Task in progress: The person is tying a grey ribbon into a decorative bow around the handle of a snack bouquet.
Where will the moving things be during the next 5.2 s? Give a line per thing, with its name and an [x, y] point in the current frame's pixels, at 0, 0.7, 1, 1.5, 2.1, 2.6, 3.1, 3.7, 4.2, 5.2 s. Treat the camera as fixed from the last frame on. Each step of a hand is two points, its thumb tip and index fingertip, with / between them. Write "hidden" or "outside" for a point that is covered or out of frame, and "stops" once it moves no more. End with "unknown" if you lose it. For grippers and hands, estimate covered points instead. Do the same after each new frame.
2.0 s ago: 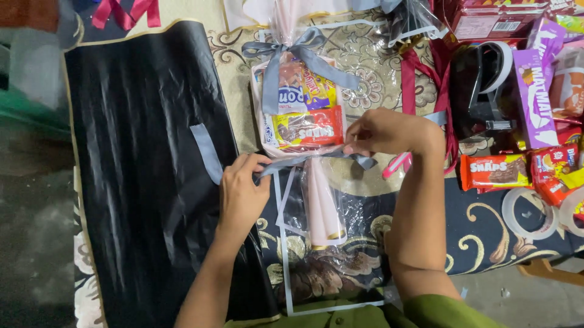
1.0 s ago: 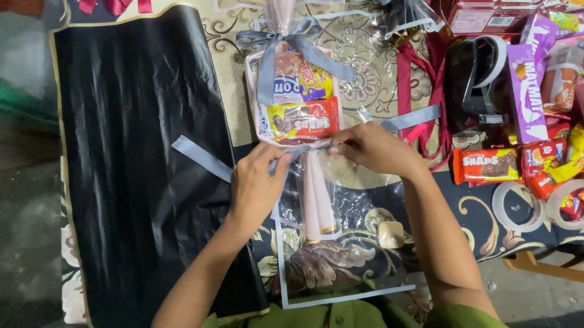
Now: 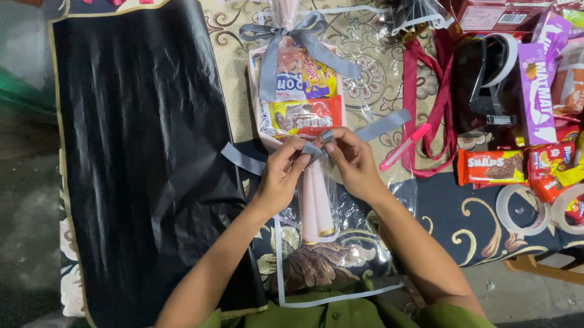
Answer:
left hand: [308, 152]/[316, 155] [320, 156]/[311, 134] [318, 156]/[300, 155] [312, 156]/[315, 166] [225, 133]/[235, 120] [308, 157]/[305, 160] [313, 160]/[308, 161] [316, 155]/[307, 158] [296, 152]/[285, 153] [301, 173]/[291, 170]
right hand: [324, 144]/[317, 142] [318, 148]/[336, 131] [317, 159]/[324, 147] [314, 144]/[327, 140] [419, 107]/[397, 102] [326, 154]/[330, 152] [325, 153]/[330, 152] [328, 155]/[339, 156] [344, 149]/[350, 143] [332, 158]/[336, 157]

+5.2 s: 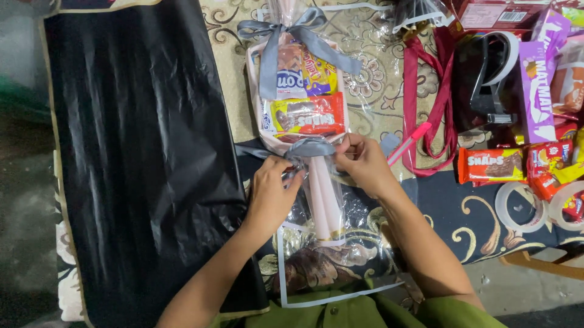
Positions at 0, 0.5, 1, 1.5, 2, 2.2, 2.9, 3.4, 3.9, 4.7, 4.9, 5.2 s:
grey satin ribbon: [310, 149] [308, 143] [315, 154] [323, 160] [315, 161] [315, 161] [316, 151] [303, 153] [318, 152] stops
left hand: [303, 174]/[293, 170] [307, 170]/[291, 151] [304, 178]/[272, 175] [306, 173]/[309, 163] [286, 173]/[275, 166] [275, 189]/[258, 179] [298, 167]/[296, 165] [270, 160]/[266, 157] [265, 159]/[264, 155] [275, 150]/[274, 137] [295, 156]/[297, 155] [303, 156]/[303, 156]
right hand: [334, 159]/[338, 157] [329, 147]/[329, 145] [335, 168]/[332, 158] [341, 165]/[341, 157] [343, 177]/[345, 166] [338, 179]/[339, 160] [337, 164]/[330, 164] [323, 165]/[314, 164] [370, 138]/[359, 142] [385, 116]/[379, 102] [349, 146]/[358, 116] [340, 159]/[338, 158]

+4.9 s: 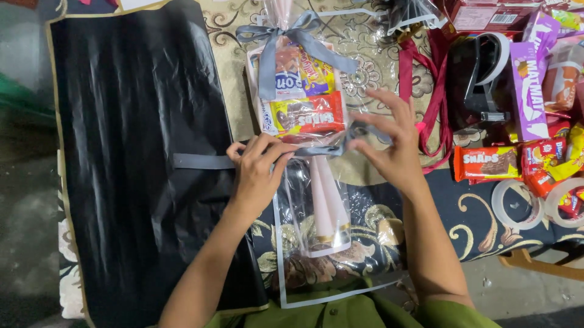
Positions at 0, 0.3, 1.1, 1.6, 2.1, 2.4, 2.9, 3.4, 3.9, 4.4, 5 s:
grey satin ribbon: [315, 151] [316, 149] [312, 148] [312, 149] [317, 150] [317, 150] [310, 156] [311, 154] [323, 141] [319, 155] [316, 149]
left hand: [291, 153]/[294, 152] [300, 152]/[299, 152] [269, 151]/[266, 150] [254, 154]/[258, 134] [301, 152]/[297, 155] [300, 156]/[292, 159] [273, 156]/[267, 164] [278, 147]/[273, 158] [312, 145]/[323, 145] [328, 156]/[308, 114] [312, 147]/[311, 154]
right hand: [343, 141]/[352, 113] [335, 155]/[334, 154] [369, 136]/[366, 137] [367, 130]/[360, 118] [338, 151]/[347, 153] [340, 151]/[346, 156] [359, 147]/[352, 155] [368, 141]/[369, 162] [336, 142]/[323, 129] [324, 148]/[345, 124] [317, 145]/[319, 140]

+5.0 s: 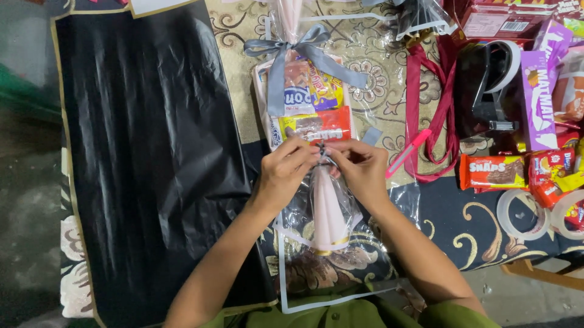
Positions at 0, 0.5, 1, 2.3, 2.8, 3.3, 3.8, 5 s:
grey satin ribbon: [323, 155] [327, 159] [316, 155] [325, 147] [328, 141] [321, 143] [314, 158] [302, 172]
cellophane-wrapped snack bouquet: [304, 109] [304, 109] [304, 109] [310, 110] [304, 104] [302, 108] [299, 111] [314, 118]
left hand: [319, 153]/[318, 160] [323, 159]/[311, 161] [272, 157]/[264, 163] [316, 174]/[320, 170] [328, 179]/[328, 169] [322, 181]/[323, 163] [308, 156]/[320, 159] [331, 214]/[298, 178]
right hand: [324, 151]/[326, 145] [328, 165]/[339, 145] [363, 154]/[367, 150] [333, 167]/[314, 175] [328, 175]/[329, 169] [347, 235]/[348, 206] [315, 261]/[313, 241] [306, 145]/[309, 135]

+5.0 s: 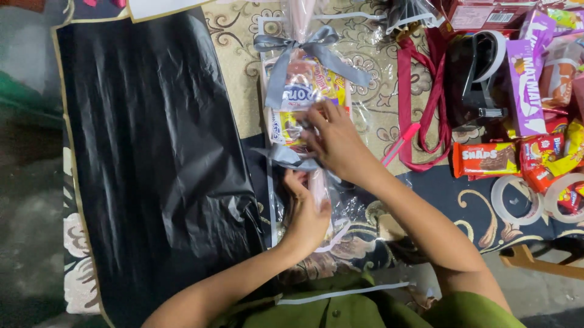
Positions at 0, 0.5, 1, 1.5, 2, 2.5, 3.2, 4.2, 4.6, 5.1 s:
grey satin ribbon: [299, 160] [320, 166] [330, 169] [339, 164] [329, 168] [317, 162] [316, 164] [315, 164] [310, 167] [326, 172]
cellophane-wrapped snack bouquet: [308, 106] [308, 111] [312, 108] [312, 107] [311, 107] [313, 106] [313, 107] [311, 109] [315, 111] [323, 114]
left hand: [329, 202]/[295, 167] [340, 203]/[305, 165] [336, 161]/[333, 134] [334, 159]/[337, 124] [339, 160]/[332, 120] [289, 124]/[274, 100] [280, 179]/[273, 162] [284, 128]/[251, 100] [281, 124]/[271, 117] [235, 124]/[195, 93]
right hand: [302, 133]/[304, 123] [305, 29]/[311, 33] outside outside outside [346, 96]/[355, 74] [344, 195]/[355, 181] [353, 111]/[349, 117] [340, 123]/[349, 115] [346, 117]/[341, 113]

